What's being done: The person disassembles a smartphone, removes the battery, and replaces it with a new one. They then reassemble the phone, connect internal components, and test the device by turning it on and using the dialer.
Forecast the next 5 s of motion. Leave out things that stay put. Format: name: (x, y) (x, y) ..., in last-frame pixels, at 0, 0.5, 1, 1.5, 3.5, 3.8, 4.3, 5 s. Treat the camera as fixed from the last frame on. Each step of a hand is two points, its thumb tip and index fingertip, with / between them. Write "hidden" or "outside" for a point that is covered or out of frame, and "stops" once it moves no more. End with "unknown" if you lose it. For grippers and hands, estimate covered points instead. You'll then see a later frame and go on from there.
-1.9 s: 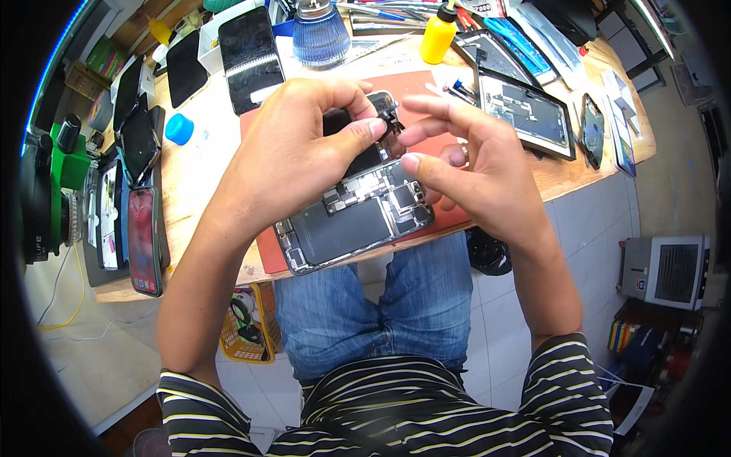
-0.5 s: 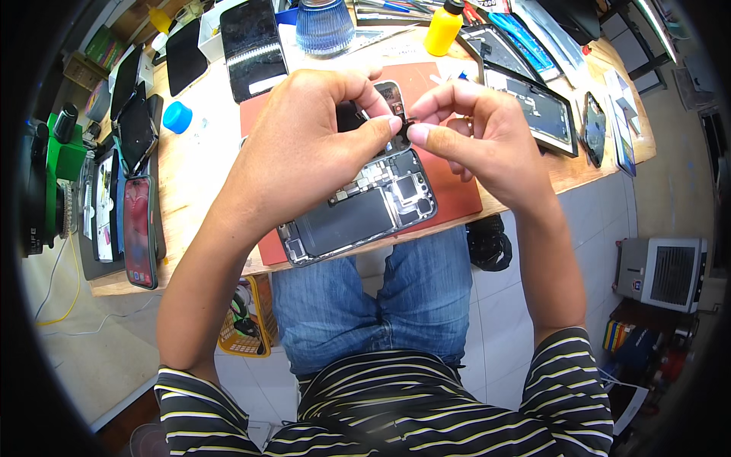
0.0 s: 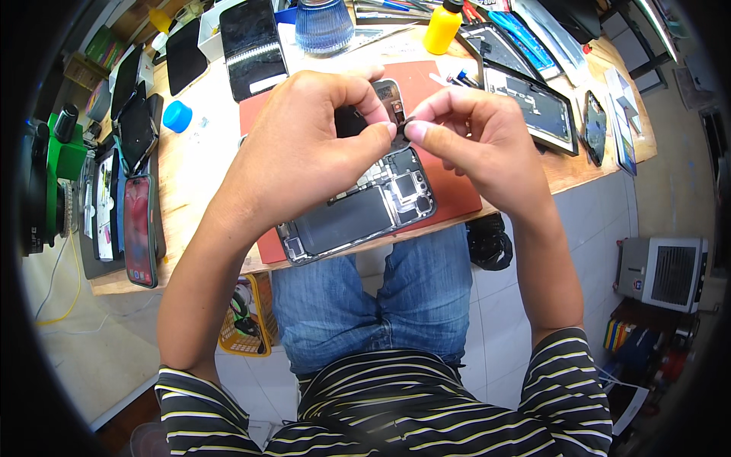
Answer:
smartphone display panel: (348, 121) (353, 126) (349, 120) (370, 144) (379, 119) stops
small black sensor flex cable: (402, 130) (402, 152) (405, 130) (397, 134) (388, 147) (397, 140) stops
left hand: (381, 131)/(371, 131) (390, 139)/(377, 143) (391, 126)/(379, 126) (376, 107)/(376, 68) (387, 132)/(386, 89) stops
right hand: (409, 132)/(412, 125) (408, 156)/(412, 150) (412, 128)/(413, 122) (413, 135)/(419, 119) (418, 127)/(433, 120) (411, 144)/(416, 128) (409, 133)/(418, 134) (408, 135)/(419, 135)

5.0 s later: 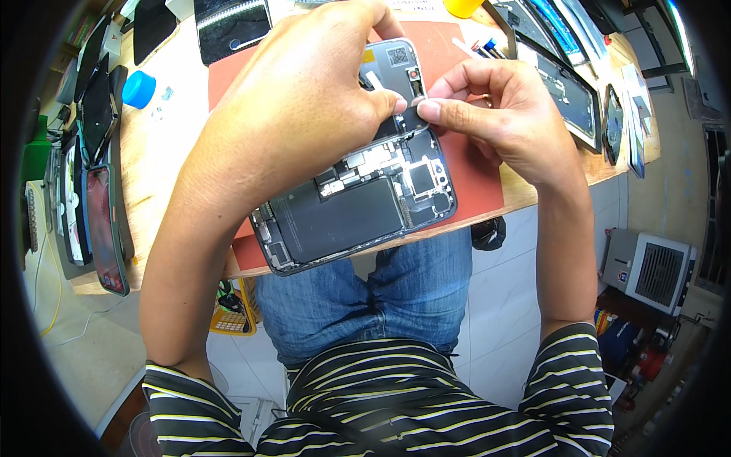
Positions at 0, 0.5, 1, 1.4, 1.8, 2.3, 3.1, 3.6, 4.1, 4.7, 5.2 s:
smartphone display panel: (388, 80) (387, 80) (386, 81) (387, 82) (387, 81) (388, 83) (389, 82) (390, 84) (390, 85) (386, 115) (359, 122)
small black sensor flex cable: (409, 115) (406, 120) (403, 122) (405, 121) (403, 121) (401, 125) (402, 124) (400, 128) (399, 128) (404, 120) (402, 120)
left hand: (392, 103)/(401, 49) (393, 103)/(403, 51) (391, 102)/(405, 49) (393, 102)/(406, 51) (389, 102)/(403, 51) (392, 104)/(403, 52) (391, 104)/(404, 48) (393, 103)/(406, 47) (394, 102)/(407, 50) (376, 83)/(395, 42) (368, 75)/(357, 62)
right hand: (424, 112)/(434, 110) (422, 124)/(428, 114) (412, 132)/(428, 119) (413, 119)/(424, 116) (411, 122)/(428, 118) (409, 129)/(431, 119) (407, 129)/(430, 119) (409, 130)/(429, 117) (412, 130)/(427, 116) (412, 128)/(429, 119) (411, 123)/(428, 119)

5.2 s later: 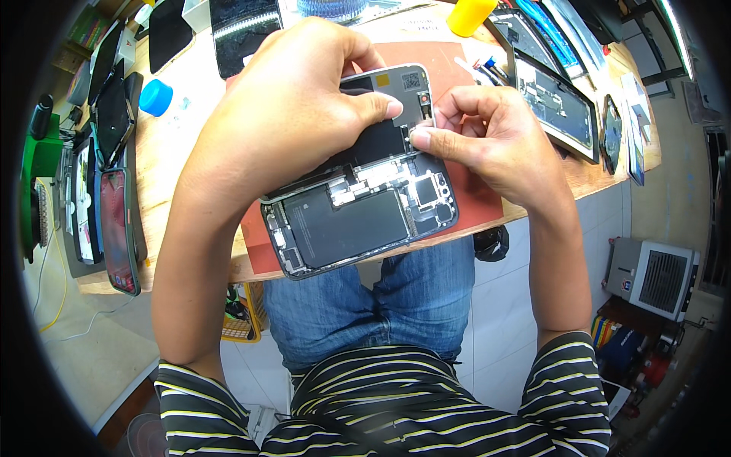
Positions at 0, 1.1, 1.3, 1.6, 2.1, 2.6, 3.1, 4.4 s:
smartphone display panel: (368, 137) (346, 136) (347, 138) (344, 141) (355, 135) (360, 130) (294, 134) (366, 205)
small adhesive backing strip: hidden (386, 99) (385, 94) (383, 95) (425, 64) (558, 222) (523, 222) hidden
left hand: (376, 93)/(366, 81) (330, 85)/(363, 67) (338, 84)/(365, 68) (334, 87)/(363, 66) (342, 89)/(365, 69) (328, 132)/(354, 76) (240, 189)/(236, 134) (316, 274)/(300, 155)
right hand: (416, 139)/(432, 134) (401, 111)/(409, 95) (398, 108)/(420, 103) (412, 121)/(416, 108) (435, 68)/(450, 71) (565, 215)/(558, 220) (528, 223)/(522, 225) (426, 244)/(465, 201)

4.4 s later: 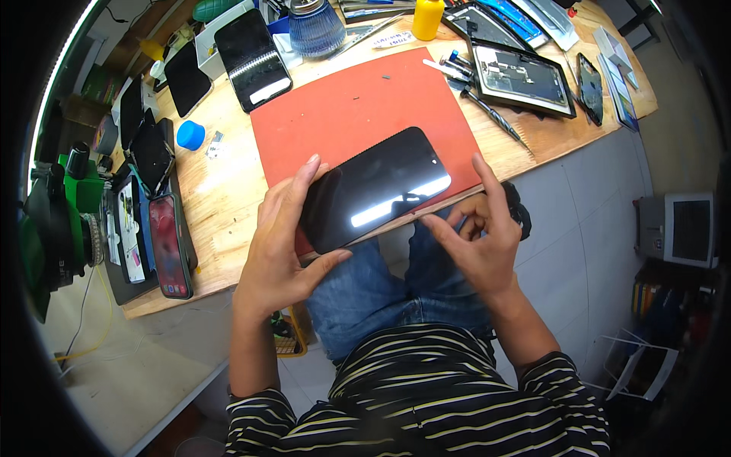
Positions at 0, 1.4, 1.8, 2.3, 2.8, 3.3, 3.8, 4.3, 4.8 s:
smartphone display panel: (375, 190) (377, 202) (376, 202) (378, 203) (377, 204) (379, 207) (380, 210) (381, 209) (378, 202)
left hand: (345, 256)/(317, 158) (380, 276)/(275, 211) (380, 269)/(284, 209) (375, 272)/(284, 208) (374, 270)/(285, 212) (367, 275)/(291, 217) (371, 274)/(309, 218) (373, 273)/(306, 216) (382, 273)/(286, 215)
right hand: (433, 217)/(458, 174) (349, 330)/(334, 269) (406, 276)/(411, 216) (418, 254)/(435, 194) (391, 276)/(397, 210) (398, 229)/(406, 159) (397, 212)/(411, 145) (391, 223)/(397, 145) (353, 284)/(347, 209)

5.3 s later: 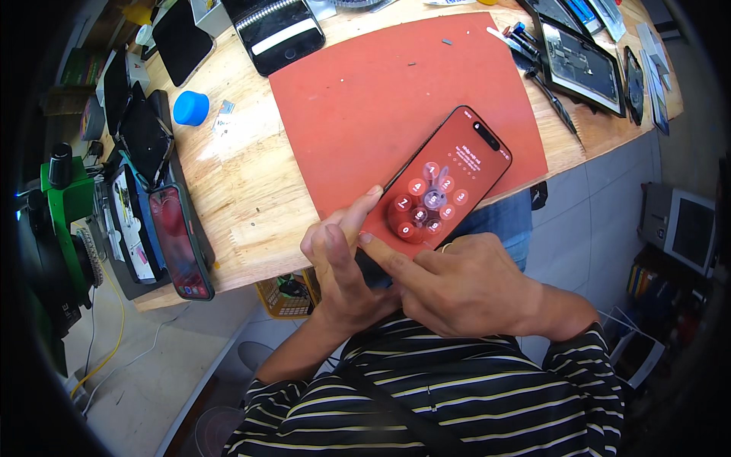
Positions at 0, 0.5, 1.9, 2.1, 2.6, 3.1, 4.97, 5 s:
smartphone display panel: (435, 185) (432, 191) (421, 189) (420, 181) (415, 180) (400, 149) (416, 154) (416, 155)
left hand: (418, 259)/(329, 216) (419, 256)/(319, 209) (406, 260)/(322, 189) (394, 253)/(323, 159) (384, 247)/(340, 150) (342, 202)/(345, 167) (377, 201)/(371, 169) (377, 200)/(371, 168)
right hand: (407, 293)/(374, 242) (452, 301)/(409, 265) (473, 208)/(478, 155) (494, 201)/(504, 151) (522, 182)/(528, 146) (505, 193)/(508, 154) (463, 194)/(459, 185) (455, 196)/(453, 186)

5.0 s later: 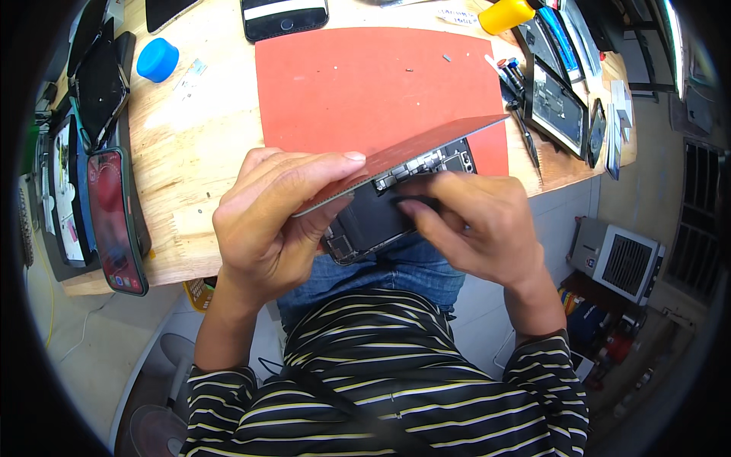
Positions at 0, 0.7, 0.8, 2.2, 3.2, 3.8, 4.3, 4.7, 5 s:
right hand: (423, 204)/(424, 194) (399, 198)/(400, 181) (400, 197)/(400, 180) (472, 170)/(448, 143) (443, 187)/(436, 148) (470, 174)/(443, 141) (447, 186)/(437, 142) (449, 182)/(446, 160) (441, 203)/(417, 167)

